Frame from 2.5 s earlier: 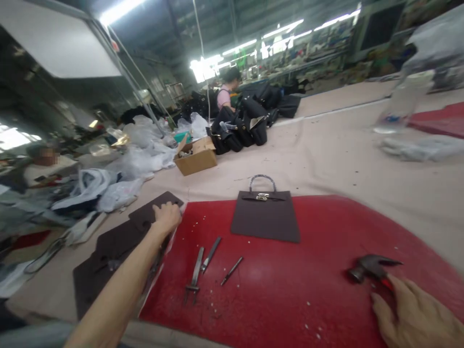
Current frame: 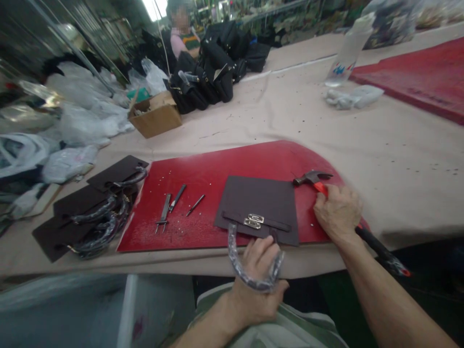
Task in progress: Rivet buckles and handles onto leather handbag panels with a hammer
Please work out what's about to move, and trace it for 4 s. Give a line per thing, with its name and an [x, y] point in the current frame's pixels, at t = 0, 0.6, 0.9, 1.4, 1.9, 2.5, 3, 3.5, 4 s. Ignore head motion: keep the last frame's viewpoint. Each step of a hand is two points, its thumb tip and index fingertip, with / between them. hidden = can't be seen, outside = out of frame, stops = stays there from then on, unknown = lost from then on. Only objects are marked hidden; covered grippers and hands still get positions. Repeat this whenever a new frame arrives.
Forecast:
dark brown handbag panel with buckle and wrapped handle: [258, 210] [259, 205] [260, 204] [259, 204] [259, 204] [259, 204] [259, 204] [257, 216] [266, 225]
two-pronged metal punch: [165, 212] [165, 212] [165, 212] [165, 205] [162, 210] [209, 205] [221, 212] [224, 217] [229, 223]
left hand: [280, 278]/[278, 247] [304, 276]/[293, 243] [263, 277]/[269, 265] [168, 212]/[163, 214] [167, 216]/[158, 220] [220, 211]/[222, 208] [231, 218]/[233, 215] unknown
right hand: [322, 193]/[324, 187] [276, 222]/[273, 199] [262, 231]/[256, 211] [261, 229]/[257, 209] [262, 231]/[257, 210] [265, 234]/[258, 213] [286, 232]/[267, 217] [323, 260]/[315, 253] [268, 256]/[254, 258]

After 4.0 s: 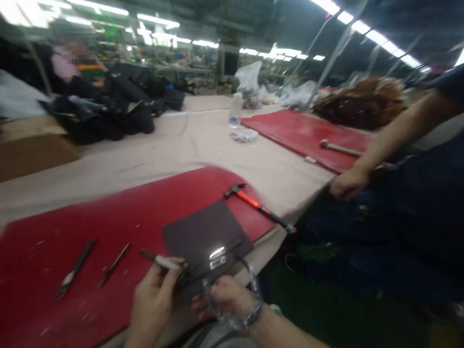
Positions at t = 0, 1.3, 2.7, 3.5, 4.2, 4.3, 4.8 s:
dark brown handbag panel with buckle and wrapped handle: [206, 246] [209, 239] [204, 246] [205, 239] [201, 228] stops
two-pronged metal punch: [165, 262] [147, 271] [146, 276] [151, 267] [171, 252] stops
left hand: [181, 263]/[181, 261] [162, 272]/[164, 267] [163, 277]/[166, 273] [167, 272]/[169, 265] [177, 257]/[180, 252] stops
right hand: [213, 275]/[201, 288] [193, 291]/[197, 319] [190, 301]/[202, 321] [190, 287]/[200, 309] [198, 271]/[194, 277] [208, 281]/[206, 283] [254, 212]/[254, 207]

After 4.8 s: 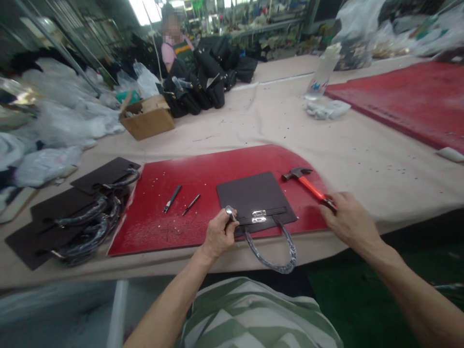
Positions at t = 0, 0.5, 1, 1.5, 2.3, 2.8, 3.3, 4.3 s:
dark brown handbag panel with buckle and wrapped handle: [255, 202] [255, 202] [255, 202] [255, 202] [256, 204] [251, 207] [250, 206] [241, 208]
claw hammer with orange and black handle: [323, 198] [321, 215] [339, 200] [319, 208] [319, 216] stops
two-pronged metal punch: [231, 215] [235, 212] [235, 211] [234, 215] [217, 208] [250, 200] [246, 202] [244, 202]
left hand: [235, 221]/[237, 217] [235, 221]/[239, 218] [235, 222]/[239, 217] [235, 221]/[239, 217] [228, 212]/[230, 209] [262, 206]/[263, 205] [258, 208]/[259, 207] [256, 207]/[256, 207]
right hand: [320, 206]/[321, 201] [299, 194]/[309, 205] [294, 209]/[302, 222] [303, 198]/[311, 212] [287, 212]/[292, 217] [277, 222]/[271, 218] [275, 225]/[270, 230] [265, 221]/[263, 228]

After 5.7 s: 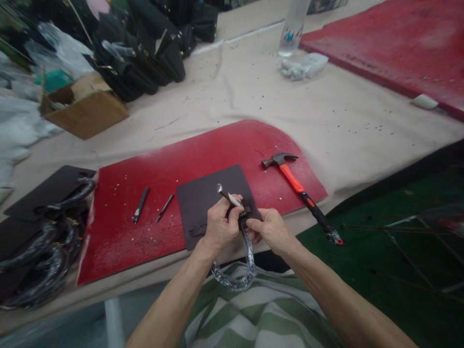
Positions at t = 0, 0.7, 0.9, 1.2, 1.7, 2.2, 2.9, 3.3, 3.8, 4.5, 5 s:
dark brown handbag panel with buckle and wrapped handle: [215, 206] [214, 204] [214, 204] [214, 204] [214, 204] [214, 204] [214, 204] [214, 202] [214, 203] [222, 194] [222, 194]
claw hammer with orange and black handle: [301, 192] [304, 191] [303, 196] [312, 201] [403, 227] [298, 185] [292, 182] stops
two-pronged metal punch: [231, 199] [244, 206] [245, 205] [246, 204] [245, 201] [247, 202] [147, 179] [152, 193] stops
left hand: [238, 206]/[243, 202] [244, 212]/[248, 210] [245, 213]/[250, 210] [245, 213]/[250, 209] [246, 213]/[249, 209] [246, 212]/[249, 209] [153, 188]/[151, 196] [191, 222]/[191, 221] [182, 239]/[195, 236] [205, 236]/[207, 222] [141, 209]/[142, 204]
right hand: [247, 222]/[247, 225] [301, 193]/[305, 189] [298, 193]/[301, 191] [301, 183]/[302, 197] [345, 230]/[345, 240] [293, 185]/[301, 194] [249, 218]/[245, 206] [247, 216]/[239, 213] [248, 215]/[245, 222] [248, 210]/[242, 199] [242, 215]/[236, 201]

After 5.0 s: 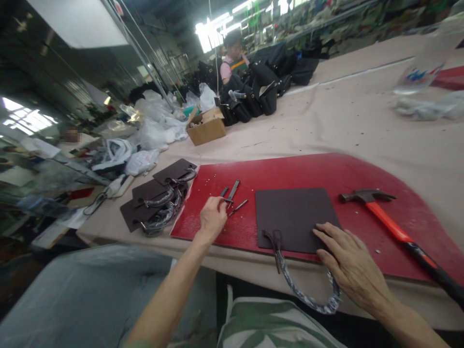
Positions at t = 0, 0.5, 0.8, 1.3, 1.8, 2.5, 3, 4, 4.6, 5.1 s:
claw hammer with orange and black handle: [402, 239] [402, 239] [402, 239] [402, 239] [402, 239] [402, 239] [402, 239] [406, 256] [445, 247] [383, 239]
flat dark metal punch: [222, 195] [222, 197] [215, 194] [262, 212] [280, 225] [284, 229] [287, 227] [294, 227] stops
left hand: [224, 204]/[225, 200] [219, 203]/[217, 204] [219, 199]/[216, 200] [269, 217]/[262, 210] [286, 231]/[286, 227] [288, 232]/[291, 229] [291, 232]/[296, 230] [293, 234]/[299, 231] stops
right hand: [320, 250]/[313, 232] [320, 250]/[313, 234] [320, 251]/[313, 234] [318, 251]/[312, 233] [318, 251]/[312, 233] [318, 250]/[314, 234] [319, 250]/[314, 234] [382, 245]/[384, 244] [415, 249]/[435, 275] [366, 234]/[383, 254]

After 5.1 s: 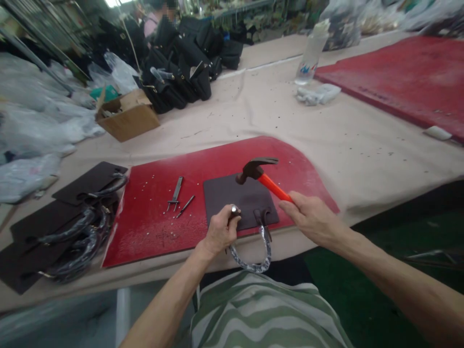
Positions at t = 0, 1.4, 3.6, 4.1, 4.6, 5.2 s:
claw hammer with orange and black handle: [290, 201] [275, 202] hidden hidden [272, 181] [272, 181]
flat dark metal punch: [235, 212] [234, 209] hidden hidden [188, 198] [154, 196]
right hand: [281, 200]/[291, 211] [264, 204]/[272, 205] unknown

